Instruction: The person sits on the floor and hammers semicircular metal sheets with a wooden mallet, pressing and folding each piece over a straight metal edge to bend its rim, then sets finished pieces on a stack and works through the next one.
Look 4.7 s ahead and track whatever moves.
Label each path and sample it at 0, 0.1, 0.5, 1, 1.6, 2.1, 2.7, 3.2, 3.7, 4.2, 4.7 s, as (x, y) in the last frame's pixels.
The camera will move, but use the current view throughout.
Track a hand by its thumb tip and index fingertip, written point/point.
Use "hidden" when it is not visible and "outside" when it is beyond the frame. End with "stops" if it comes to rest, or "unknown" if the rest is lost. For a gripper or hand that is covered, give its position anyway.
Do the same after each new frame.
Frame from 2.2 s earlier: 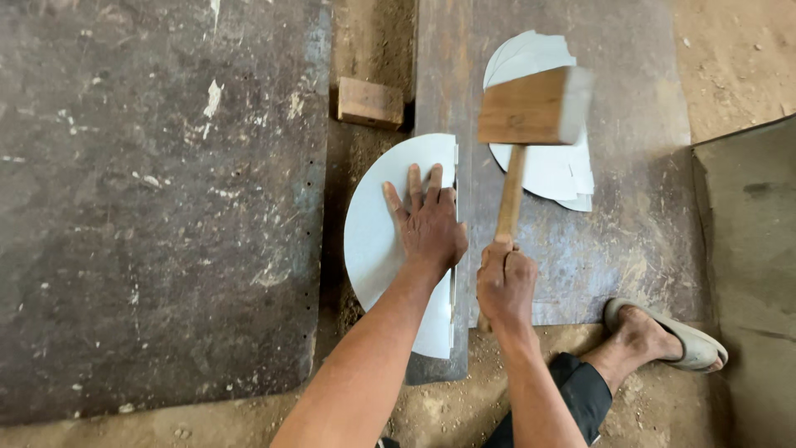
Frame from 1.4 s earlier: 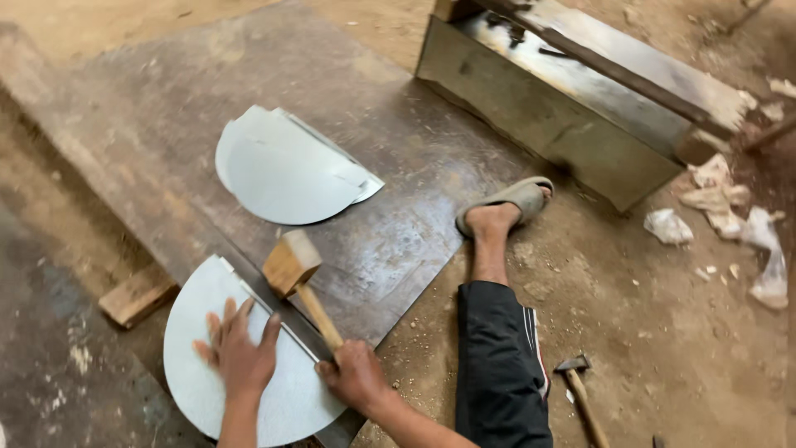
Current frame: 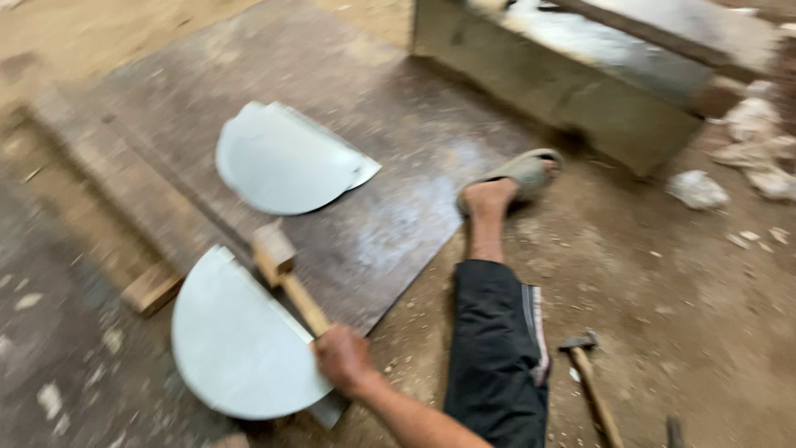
wooden mallet: (285, 274) (290, 274) (321, 259) (308, 244) (287, 247) (312, 268) (368, 301) (367, 309) (317, 277) (292, 266) (281, 223)
semicircular metal sheet: (243, 339) (243, 339) (253, 326) (235, 339) (232, 340) (231, 339) (224, 336) (227, 338) (230, 340) (231, 342) (246, 339)
left hand: (262, 374)/(226, 368) (212, 383)/(175, 380) (253, 346)/(255, 343) (250, 359)/(236, 351) (245, 361)/(230, 351) (242, 360)/(226, 351) (236, 358)/(215, 350) (237, 359)/(217, 351) (241, 358)/(221, 351) (243, 358)/(227, 353) (253, 361)/(241, 353)
right hand: (312, 341)/(319, 351) (309, 334)/(328, 343) (349, 330)/(369, 352) (349, 314)/(368, 342) (332, 312)/(359, 337) (362, 334)/(382, 360) (396, 370)/(411, 396) (408, 378)/(421, 403) (365, 338)/(391, 362) (347, 319)/(371, 343) (322, 289)/(335, 317)

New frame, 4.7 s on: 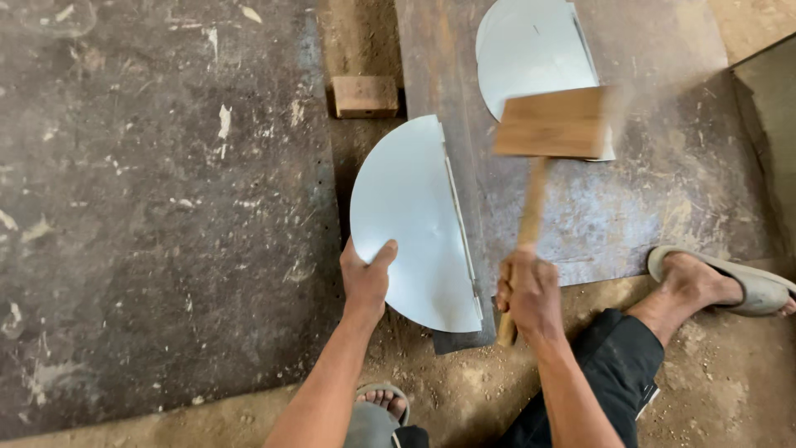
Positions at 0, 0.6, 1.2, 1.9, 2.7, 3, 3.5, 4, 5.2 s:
wooden mallet: (542, 154) (538, 183) (504, 246) (516, 288) (491, 213) (483, 199) (469, 172) (491, 219) (483, 332)
semicircular metal sheet: (412, 224) (410, 219) (405, 214) (404, 213) (406, 219) (406, 221) (406, 222) (405, 225) (457, 211)
left hand: (393, 243)/(380, 225) (390, 241)/(377, 224) (387, 238)/(371, 216) (385, 239)/(371, 219) (387, 240)/(372, 217) (386, 241)/(373, 219) (387, 241)/(373, 223) (385, 241)/(368, 217) (448, 223)/(436, 152)
right hand: (519, 245)/(508, 278) (526, 272)/(513, 306) (523, 344)/(516, 369) (518, 377)/(511, 402) (502, 311)/(501, 346) (498, 291)/(504, 324) (492, 255)/(498, 289) (503, 312)/(510, 333) (488, 431)/outside

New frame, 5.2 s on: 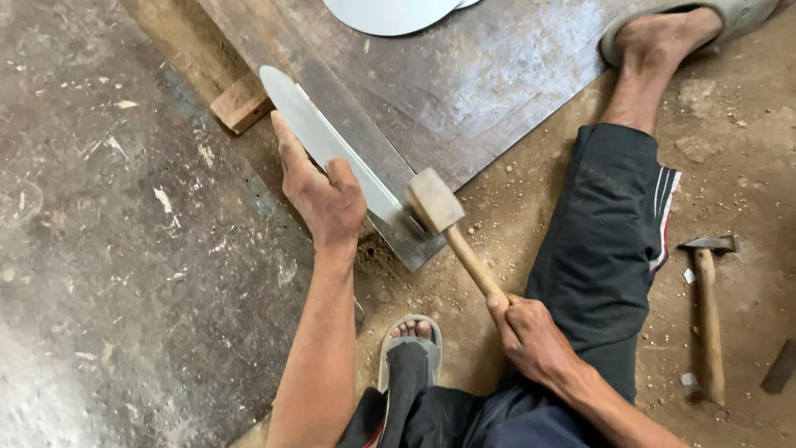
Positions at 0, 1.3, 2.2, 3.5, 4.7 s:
wooden mallet: (449, 228) (455, 201) (450, 229) (376, 159) (354, 159)
semicircular metal sheet: (328, 147) (360, 176) (354, 172) (353, 180) (348, 185)
left hand: (328, 162)/(271, 113) (352, 185)/(301, 139) (354, 183)/(300, 138) (355, 180)/(303, 139) (345, 200)/(288, 157)
right hand: (491, 306)/(508, 331) (481, 280)/(488, 305) (474, 291)/(477, 305) (423, 233)/(434, 251) (402, 223)/(413, 241)

